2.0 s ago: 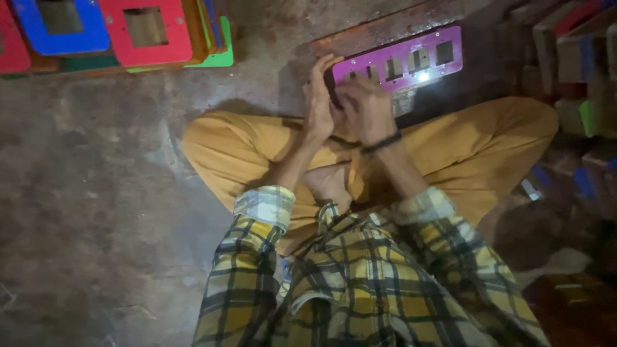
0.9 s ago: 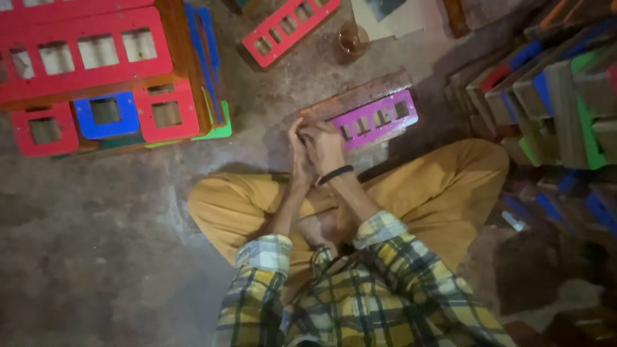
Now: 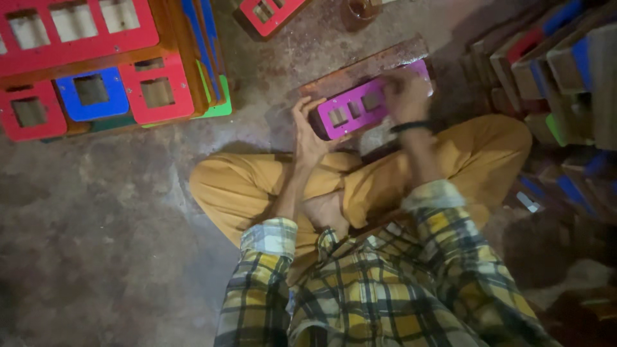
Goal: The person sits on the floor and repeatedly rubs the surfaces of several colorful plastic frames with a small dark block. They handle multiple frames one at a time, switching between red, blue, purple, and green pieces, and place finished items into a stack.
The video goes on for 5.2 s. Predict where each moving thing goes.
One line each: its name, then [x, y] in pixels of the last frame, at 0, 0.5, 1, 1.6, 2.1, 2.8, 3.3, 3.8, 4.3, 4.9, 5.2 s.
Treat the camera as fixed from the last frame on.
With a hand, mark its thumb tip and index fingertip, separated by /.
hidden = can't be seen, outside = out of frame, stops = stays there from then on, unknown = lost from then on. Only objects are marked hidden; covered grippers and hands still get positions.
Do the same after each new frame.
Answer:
purple slotted frame: [374, 100] [367, 99] stops
small dark block: [392, 88] hidden hidden [426, 70] [437, 111] [409, 106] [363, 129] [340, 137] [353, 132] [434, 84] [423, 77]
left hand: [349, 133]/[308, 93] [333, 120]/[311, 93] [344, 123]/[311, 87] [343, 132]/[312, 100] [332, 121]/[314, 100] [341, 133]/[312, 94] stops
right hand: [383, 82]/[378, 70] [364, 83]/[361, 73] [407, 54]/[398, 42] [418, 67]/[412, 60] [428, 108]/[428, 99] [404, 103]/[405, 92] [358, 125]/[358, 117] [340, 136]/[336, 126] [350, 130]/[350, 121] [424, 80]/[426, 72] [415, 73]/[417, 64]

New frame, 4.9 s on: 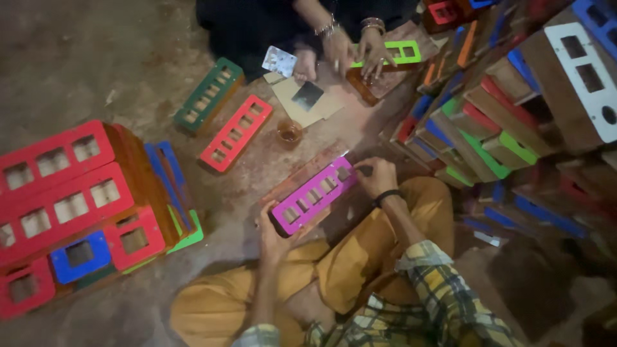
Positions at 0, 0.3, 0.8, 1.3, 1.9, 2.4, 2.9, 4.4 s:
purple slotted frame: [314, 196] [314, 196] [311, 197] [318, 196] [319, 197] [320, 200] [322, 201] [330, 208]
small dark block: [364, 171] [355, 168] [344, 158] [284, 213] [351, 210] [347, 212] hidden [308, 244]
left hand: [304, 227]/[272, 201] [302, 229]/[270, 198] [303, 228]/[270, 199] [289, 217]/[256, 197] [312, 230]/[262, 202] [308, 231]/[265, 205] [307, 238]/[268, 209] [311, 247]/[273, 219]
right hand: [356, 170]/[356, 164] [347, 167]/[346, 160] [339, 156]/[336, 148] [281, 208]/[273, 201] [347, 206]/[340, 199] [338, 212]/[334, 205] [305, 254]/[298, 250] [302, 246]/[295, 236]

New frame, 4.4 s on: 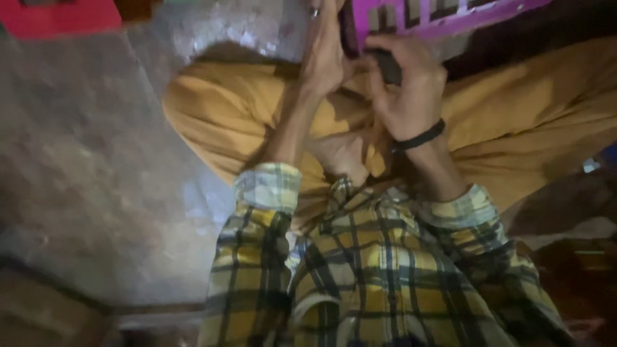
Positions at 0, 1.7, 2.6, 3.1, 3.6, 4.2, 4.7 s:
purple slotted frame: [445, 8] outside outside outside outside stops
small dark block: [385, 66] hidden [573, 17] [580, 9] [570, 16] [548, 27] [547, 32]
left hand: [372, 58]/outside [366, 49]/outside [35, 149]/outside outside [41, 34]/outside outside [386, 4]/outside

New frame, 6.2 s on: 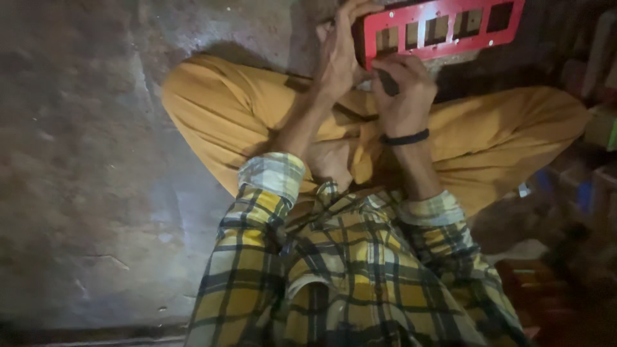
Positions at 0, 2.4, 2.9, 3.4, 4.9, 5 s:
red slotted frame: [442, 29] [427, 44] [424, 44] [427, 40] hidden hidden
small dark block: [387, 80] [494, 69] [422, 77] [345, 85] [510, 56] [511, 53]
left hand: [390, 56]/outside [378, 75]/[351, 11] [373, 67]/[349, 8] [362, 38]/outside unknown
right hand: [383, 76]/[384, 63] [485, 73]/[487, 60] [398, 76]/[401, 64] [346, 79]/[348, 64] [498, 41]/[509, 33] [500, 38]/[509, 31]

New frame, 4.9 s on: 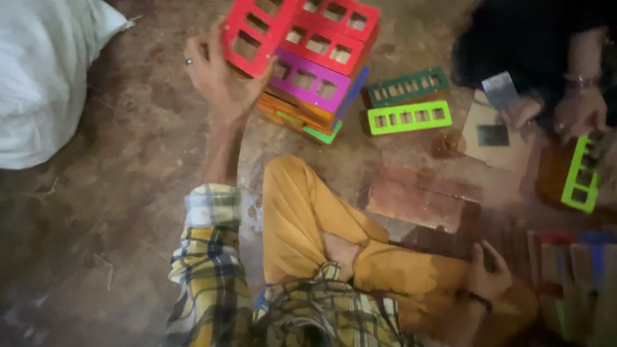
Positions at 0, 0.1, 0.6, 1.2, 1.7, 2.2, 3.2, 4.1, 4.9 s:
red slotted frame: [268, 12] [271, 17] [269, 17] [291, 34] [291, 34] [291, 34] [291, 34] [291, 34] hidden
lime green slotted frame: [409, 118] [409, 118] [409, 118] [409, 118] [409, 118] [409, 118] [409, 118] [398, 141] [425, 206]
small dark block: [488, 258] [489, 258] [491, 254] [495, 226] [456, 149] [466, 153] [467, 153] [563, 169] [379, 227]
left hand: [276, 57]/[223, 17] [276, 62]/[227, 22] [270, 68]/[216, 26] [254, 99]/[214, 63] [255, 135]/[199, 88] [376, 220]/[368, 183] [384, 164]/[373, 130] [381, 182]/[361, 174] [383, 216]/[383, 195]
right hand: [478, 244]/[486, 242] [479, 243]/[486, 242] [478, 242]/[485, 239] [478, 214]/[488, 209] [449, 153]/[457, 144] [455, 151]/[467, 150] [456, 151]/[465, 146] [570, 188]/[569, 173] [381, 225]/[383, 219]

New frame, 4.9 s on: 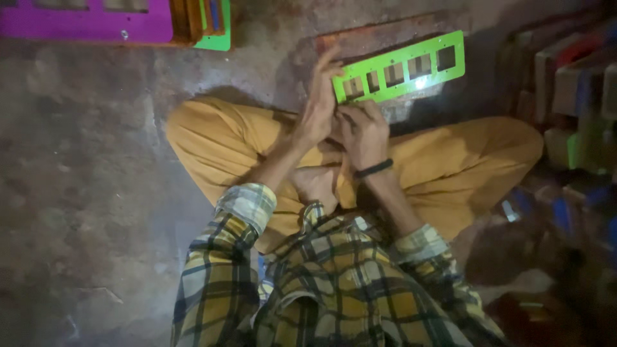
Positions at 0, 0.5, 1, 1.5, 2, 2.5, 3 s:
small dark block: [349, 120] [372, 111] [360, 107] [337, 86] [350, 82] [352, 119] [424, 56]
left hand: [349, 100]/[340, 74] [354, 107]/[333, 68] [343, 94]/[328, 60] [355, 105]/[324, 55] [360, 110]/[325, 53] [351, 96]/[326, 55] [354, 106]/[327, 56]
right hand: [351, 115]/[350, 107] [361, 113]/[362, 103] [352, 96]/[347, 84] [339, 82]/[336, 71] [355, 76]/[354, 63] [346, 109]/[343, 99] [401, 51]/[403, 46]

